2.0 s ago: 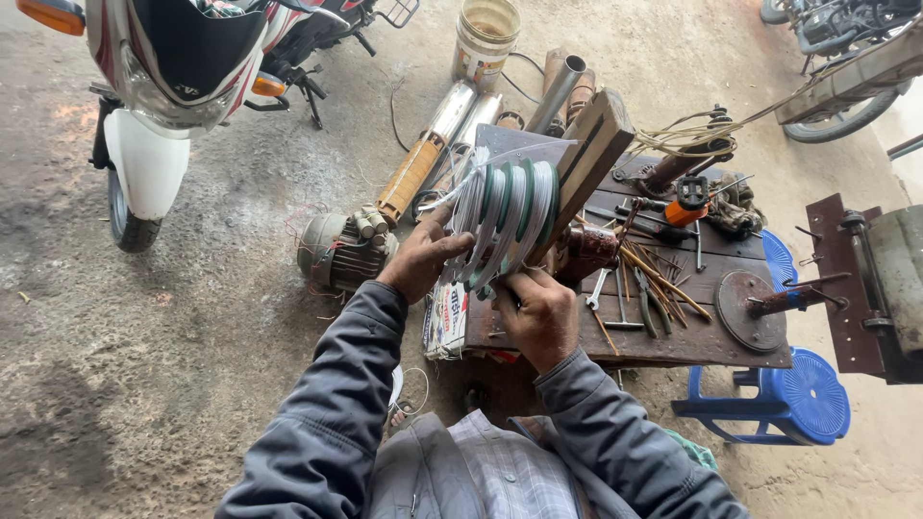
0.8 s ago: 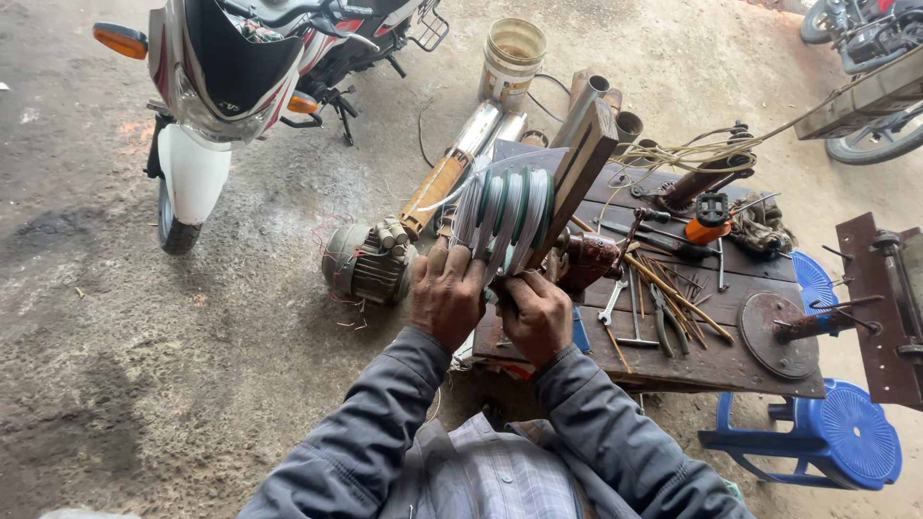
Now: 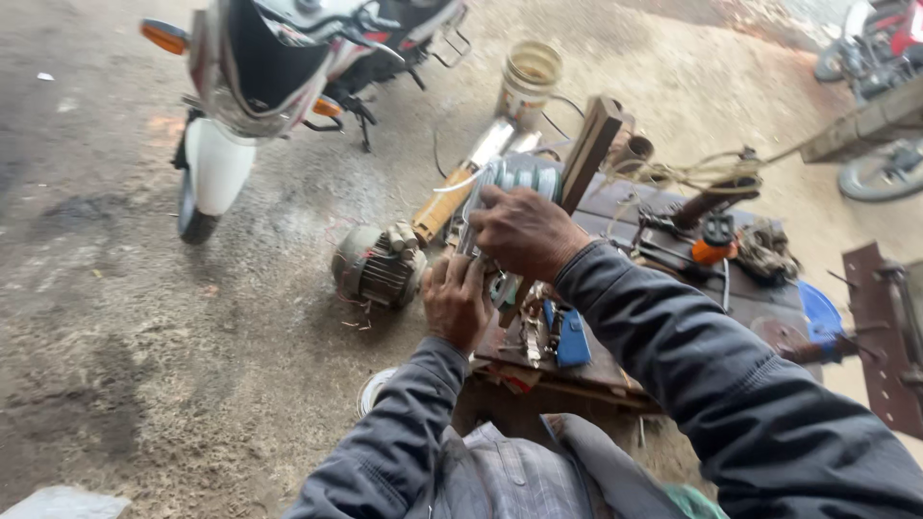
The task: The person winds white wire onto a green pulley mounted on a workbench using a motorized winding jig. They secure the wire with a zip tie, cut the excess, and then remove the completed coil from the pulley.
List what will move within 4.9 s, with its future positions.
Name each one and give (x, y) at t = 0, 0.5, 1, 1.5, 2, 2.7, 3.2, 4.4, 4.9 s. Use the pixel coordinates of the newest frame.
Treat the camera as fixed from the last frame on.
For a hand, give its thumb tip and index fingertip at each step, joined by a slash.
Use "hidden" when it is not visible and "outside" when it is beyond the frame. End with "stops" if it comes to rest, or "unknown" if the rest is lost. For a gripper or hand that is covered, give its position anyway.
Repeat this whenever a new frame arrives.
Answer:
wire-wound green pulley with wooden arm: (513, 209) (502, 216) (474, 225) (466, 237) (468, 247) (485, 247) (512, 244) (532, 250) (532, 250)
white plastic tie strip: (460, 183) (460, 183) (460, 183) (460, 183) (460, 183) (460, 183) (504, 196) hidden hidden
left hand: (487, 271)/(481, 256) (482, 273)/(485, 247) (455, 270)/(457, 258) (435, 269)/(430, 266) (453, 287)/(448, 281) (425, 263)/(405, 268) (459, 200)/(454, 198) (326, 483)/(329, 487) (328, 459)/(316, 468)
right hand: (486, 241)/(511, 242) (466, 240)/(466, 238) (525, 312)/(524, 301) (569, 355)/(567, 340) (601, 378)/(598, 366) (622, 376)/(620, 369) (600, 359)/(598, 349) (496, 455)/(501, 456) (433, 457)/(441, 445)

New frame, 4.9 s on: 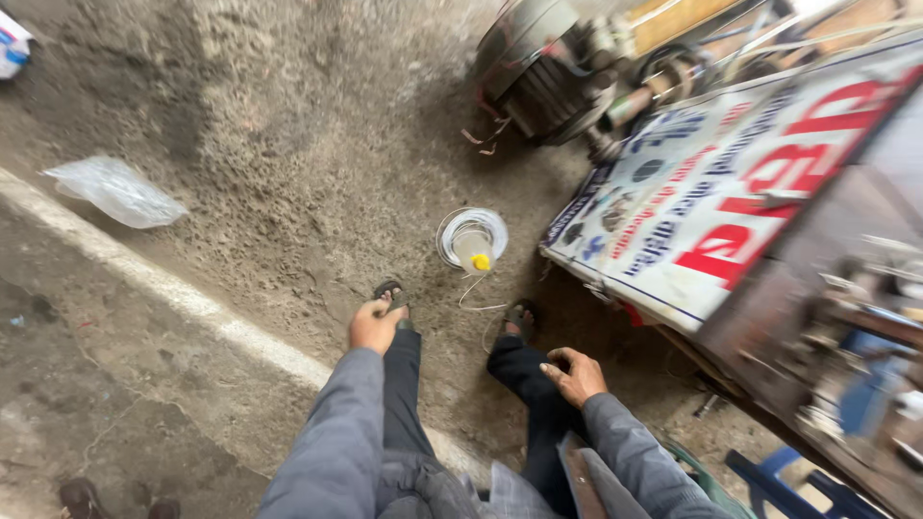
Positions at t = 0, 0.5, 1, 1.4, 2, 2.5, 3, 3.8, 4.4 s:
loose coil of white wire: (473, 238) (477, 244) (473, 248) (482, 249) (480, 241) (497, 276) (490, 313) (525, 377) (439, 390)
left hand: (411, 296)/(393, 294) (468, 231)/(447, 206) (448, 237)/(433, 225) (460, 222)/(439, 230) (475, 197)/(467, 216) (472, 261)/(478, 249) (471, 311)/(470, 305) outside outside
right hand: (532, 362)/(542, 349) (490, 298)/(501, 273) (495, 237)/(505, 228) (495, 231)/(506, 229) (495, 204)/(497, 208) (525, 237)/(519, 240) (518, 328)/(543, 248) outside outside

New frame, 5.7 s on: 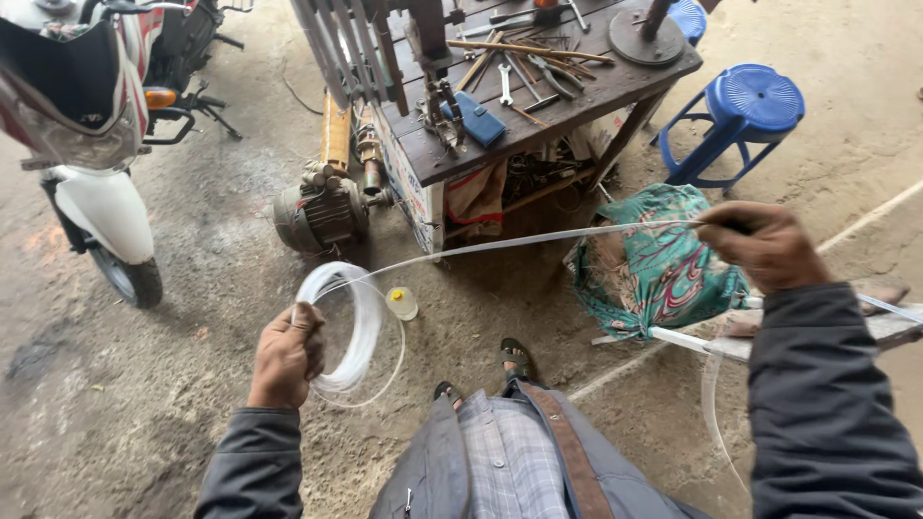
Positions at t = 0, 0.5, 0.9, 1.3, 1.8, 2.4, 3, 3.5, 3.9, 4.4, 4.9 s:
loose coil of white wire: (337, 326) (406, 250) (484, 271) (443, 274) (518, 217) (526, 240) (516, 242) (523, 222) (542, 204) (541, 220) (528, 194)
left hand: (301, 303)/(320, 321) (407, 240)/(419, 254) (500, 263)/(499, 276) (448, 225)/(457, 245) (527, 197)/(542, 221) (526, 179)/(533, 182) (518, 167)/(515, 186) (526, 156)/(520, 169) (552, 146)/(546, 150) (547, 157)/(550, 170) (516, 148)/(499, 139)
right hand: (697, 227)/(687, 220) (504, 363)/(497, 354) (513, 267)/(515, 260) (625, 223)/(617, 233) (556, 245)/(557, 230) (551, 170)/(560, 173) (541, 186)/(537, 159) (532, 152)/(529, 164) (558, 129)/(546, 123) (561, 149)/(556, 143) (562, 136)/(551, 137)

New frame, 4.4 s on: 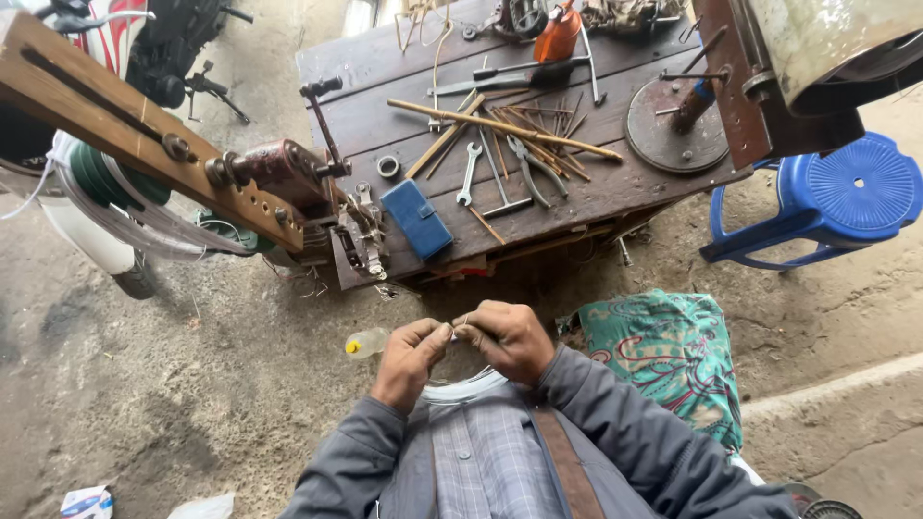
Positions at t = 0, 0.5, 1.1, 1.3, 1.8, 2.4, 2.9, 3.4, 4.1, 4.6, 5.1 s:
loose coil of white wire: (459, 368) (456, 324) (425, 127) (415, 81) (404, 84) stops
wire-wound green pulley with wooden arm: (137, 199) (137, 199) (137, 199) (137, 199) (137, 199) (137, 199) (137, 199) (137, 199) (81, 181) (97, 176) (98, 177)
white plastic tie strip: (39, 185) (39, 185) (39, 185) (39, 185) (39, 185) (39, 185) (39, 185) (39, 185) (30, 191) (41, 164) (49, 164)
left hand: (448, 331)/(455, 342) (404, 321)/(396, 294) (278, 324)/(288, 317) (241, 337)/(251, 330) (210, 322)/(212, 315) (117, 345)/(128, 346) (81, 388)/(92, 381) (34, 312)/(22, 304) (74, 187)/(71, 171) (73, 183)/(74, 179) (76, 181)/(77, 177)
right hand: (460, 334)/(460, 318) (476, 303)/(469, 295) (422, 76)/(411, 82) (412, 42)/(399, 45) (405, 187)/(411, 193) (530, 188)/(541, 191) (481, 162)/(488, 163) (366, 117)/(372, 95) (52, 163)/outside (72, 137)/(57, 132) (77, 147)/(54, 144)

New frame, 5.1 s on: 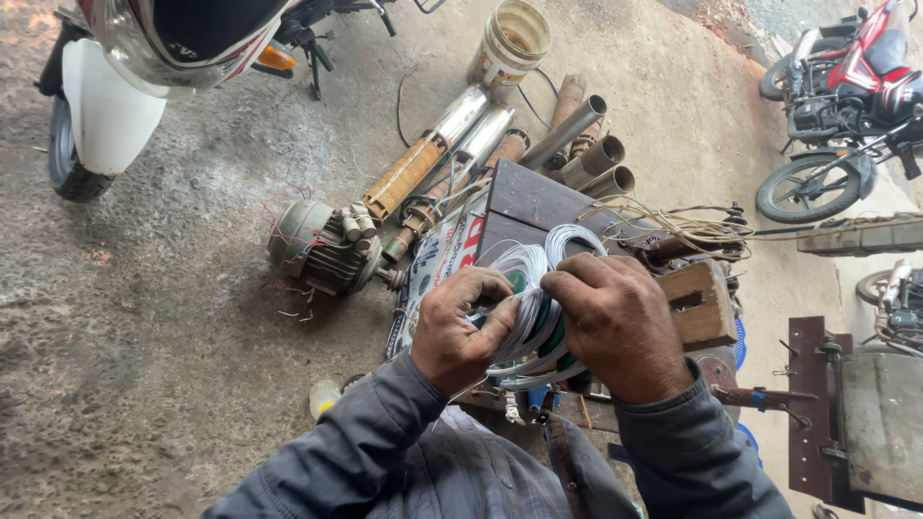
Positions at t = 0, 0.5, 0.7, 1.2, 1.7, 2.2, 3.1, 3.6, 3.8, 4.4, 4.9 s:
wire-wound green pulley with wooden arm: (531, 311) (530, 309) (536, 312) (530, 312) (539, 312) (561, 319) (555, 328) (565, 323) (567, 321) (564, 316) (560, 317)
white plastic tie strip: (528, 293) (525, 295) (535, 300) (525, 298) (543, 295) (524, 318) (514, 304) (580, 265) (578, 276) (573, 292) (553, 313)
left hand: (514, 304)/(507, 295) (506, 288)/(498, 279) (516, 323)/(511, 310) (504, 303)/(506, 290) (516, 306)/(535, 282) (516, 307)/(520, 286) (506, 314)/(499, 298) (553, 267)/(549, 282) (517, 310)/(507, 315) (512, 304)/(525, 285) (520, 335)/(535, 311)
right hand: (564, 300)/(547, 283) (554, 305)/(545, 290) (557, 307)/(546, 288) (552, 304)/(542, 291) (567, 313)/(573, 272) (562, 352)/(574, 330) (552, 360)/(557, 352) (545, 378)/(553, 363) (546, 368)/(559, 360) (511, 332)/(547, 344) (541, 334)/(551, 341)

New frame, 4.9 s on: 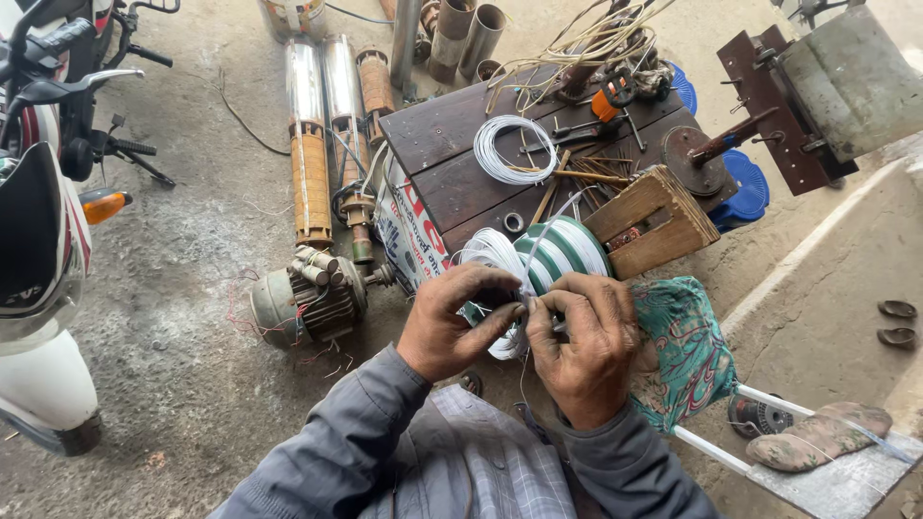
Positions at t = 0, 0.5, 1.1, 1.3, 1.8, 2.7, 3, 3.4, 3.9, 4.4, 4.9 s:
white plastic tie strip: (529, 281) (541, 311) (536, 309) (533, 307) (538, 312) (544, 305) (551, 295) (553, 303) (560, 300) (555, 313) (549, 333)
left hand: (517, 312)/(514, 285) (523, 306)/(501, 266) (529, 310)/(507, 264) (531, 311)/(509, 264) (532, 317)/(511, 282) (527, 292)/(528, 237) (532, 300)/(535, 242) (532, 319)/(510, 259) (533, 313)/(553, 241) (528, 332)/(537, 272) (526, 334)/(544, 271)
right hand: (533, 303)/(545, 302) (534, 297)/(520, 255) (542, 291)/(501, 247) (543, 297)/(517, 248) (554, 302)/(558, 244) (554, 303)/(563, 232) (555, 306)/(554, 243) (555, 310)/(565, 271) (556, 312)/(570, 289) (568, 337)/(573, 313) (558, 353)/(564, 344)

